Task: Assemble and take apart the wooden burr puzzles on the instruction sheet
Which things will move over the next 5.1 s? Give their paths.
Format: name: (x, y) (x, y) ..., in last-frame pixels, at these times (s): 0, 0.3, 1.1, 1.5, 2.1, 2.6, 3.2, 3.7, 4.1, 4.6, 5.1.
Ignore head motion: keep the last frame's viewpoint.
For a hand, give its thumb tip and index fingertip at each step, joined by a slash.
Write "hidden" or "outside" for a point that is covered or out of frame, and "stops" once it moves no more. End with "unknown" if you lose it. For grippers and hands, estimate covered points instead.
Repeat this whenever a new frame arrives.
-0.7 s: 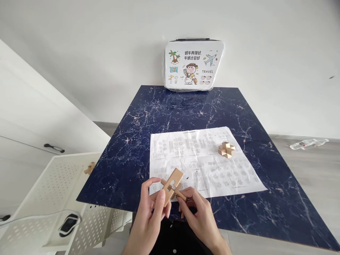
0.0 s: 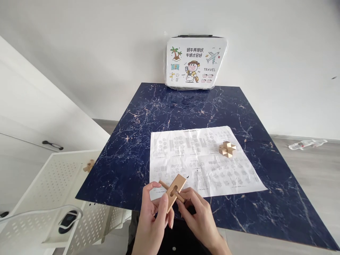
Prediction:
flat wooden piece with side notch: (174, 191) (174, 192) (174, 194) (173, 192) (173, 194) (173, 196) (175, 193) (179, 192) (233, 172) (245, 167) (245, 167)
flat wooden piece with closed slot: (174, 193) (174, 195) (173, 195) (171, 192) (172, 196) (171, 200) (171, 195) (178, 193) (232, 170) (246, 167) (246, 167)
flat notched wooden piece marked 3: (173, 193) (173, 193) (172, 193) (172, 192) (172, 193) (172, 196) (173, 195) (180, 194) (237, 174) (247, 169) (247, 169)
left hand: (166, 191)/(164, 190) (166, 193)/(163, 192) (167, 198)/(164, 200) (166, 195)/(161, 200) (166, 198)/(163, 203) (164, 201)/(162, 208) (166, 198)/(165, 206) (165, 196)/(165, 198) (149, 181)/(147, 178) (143, 173)/(142, 172) (141, 174)/(141, 173)
right hand: (179, 200)/(176, 202) (178, 201)/(176, 202) (178, 201)/(177, 203) (178, 202)/(177, 204) (181, 202)/(180, 208) (182, 202)/(180, 209) (185, 204)/(178, 207) (192, 204)/(191, 208) (240, 182)/(247, 184) (253, 177)/(269, 186) (215, 189)/(218, 195)

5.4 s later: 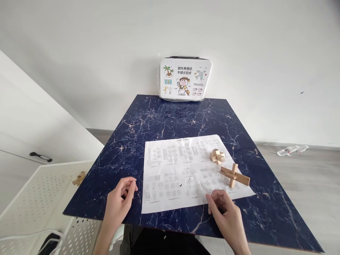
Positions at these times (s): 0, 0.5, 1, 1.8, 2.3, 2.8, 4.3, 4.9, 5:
small pale wooden burr puzzle: (217, 157) (217, 157) (217, 157) (217, 157) (217, 157) (217, 157) (178, 198) (173, 195) (174, 197)
left hand: (136, 183)/(136, 183) (137, 182)/(136, 183) (137, 182)/(136, 182) (137, 182)/(136, 182) (137, 183)/(136, 182) (137, 183)/(136, 182) (185, 217)/(181, 183) (181, 208)/(174, 184) (180, 208)/(176, 187)
right hand: (207, 196)/(211, 201) (205, 194)/(209, 199) (204, 192)/(208, 198) (204, 192)/(207, 198) (203, 184)/(203, 182) unknown

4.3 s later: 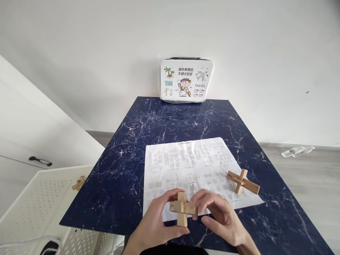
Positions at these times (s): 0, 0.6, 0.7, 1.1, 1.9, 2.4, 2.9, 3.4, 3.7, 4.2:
small pale wooden burr puzzle: (182, 208) (177, 205) (178, 206) (176, 204) (175, 208) (176, 212) (165, 193) (167, 193) (171, 199) (171, 204)
left hand: (190, 231)/(184, 192) (185, 220)/(177, 191) (184, 220)/(179, 195) (178, 206)/(182, 204) (182, 218)/(182, 209) (176, 195)/(183, 204) (162, 182)/(171, 190) (166, 184)/(174, 191) (170, 189)/(177, 193) (170, 196)/(166, 209)
right hand: (202, 216)/(198, 215) (185, 206)/(179, 201) (186, 205)/(180, 202) (187, 206)/(183, 200) (182, 213)/(181, 206) (181, 208)/(179, 208) (188, 196)/(187, 194) (190, 192)/(191, 178) (172, 207)/(169, 184) (173, 210)/(169, 188)

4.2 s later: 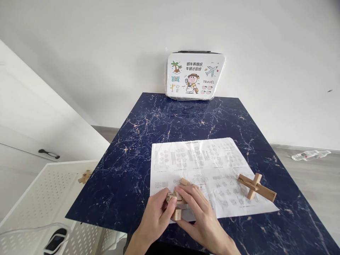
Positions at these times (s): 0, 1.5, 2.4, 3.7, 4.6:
small pale wooden burr puzzle: (175, 205) (181, 186) (182, 187) (173, 193) (141, 156)
left hand: (175, 196)/(170, 210) (168, 188)/(168, 189) (176, 194)/(170, 181) (178, 193)/(179, 175) (147, 156)/(145, 144)
right hand: (177, 211)/(174, 189) (187, 194)/(193, 174) (187, 193)/(195, 172) (186, 196)/(181, 184) (181, 199)/(176, 193)

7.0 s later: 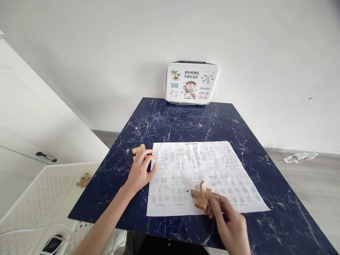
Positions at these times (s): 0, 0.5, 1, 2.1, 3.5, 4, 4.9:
flat wooden piece with side notch: (202, 198) (176, 190) (169, 188) (169, 190) (161, 174) (136, 166) (134, 168)
flat wooden piece with closed slot: (202, 191) (177, 188) (170, 186) (170, 185) (168, 189) stops
flat notched wooden piece marked 3: (205, 196) (178, 189) (172, 186) (173, 186) (169, 189) (168, 187) (172, 188)
left hand: (155, 162)/(158, 161) (172, 196)/(172, 163) (174, 206)/(179, 171) (176, 204)/(178, 173) (158, 188)/(165, 159) (143, 172)/(130, 155) (155, 200)/(150, 176)
right hand: (212, 201)/(209, 204) (187, 193)/(181, 193) (180, 191)/(176, 193) (177, 192)/(178, 203) (175, 195)/(175, 204) (175, 194)/(174, 202) (176, 194)/(177, 206)

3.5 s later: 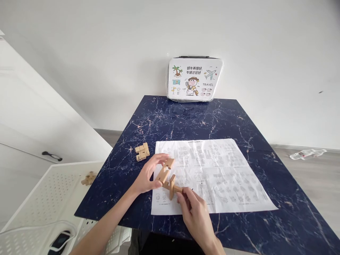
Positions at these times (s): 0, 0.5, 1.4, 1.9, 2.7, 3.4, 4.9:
flat wooden piece with side notch: (165, 172) (139, 165) stops
flat wooden piece with closed slot: (172, 187) (172, 186) (174, 187) (170, 201) (127, 182) (128, 172) (128, 173)
flat notched wooden piece marked 3: (173, 188) (172, 186) (175, 187) (170, 200) (178, 186) (175, 188) (122, 180)
left hand: (163, 187)/(168, 158) (146, 170)/(133, 154) (159, 199)/(154, 175) (171, 214)/(171, 181) (135, 187)/(118, 169) (133, 179)/(123, 167) (123, 184)/(118, 198)
right hand: (179, 193)/(179, 202) (179, 192)/(178, 200) (181, 193)/(181, 204) (178, 197)/(186, 213) (189, 186)/(191, 205) (184, 187)/(187, 206) (173, 198)/(175, 210)

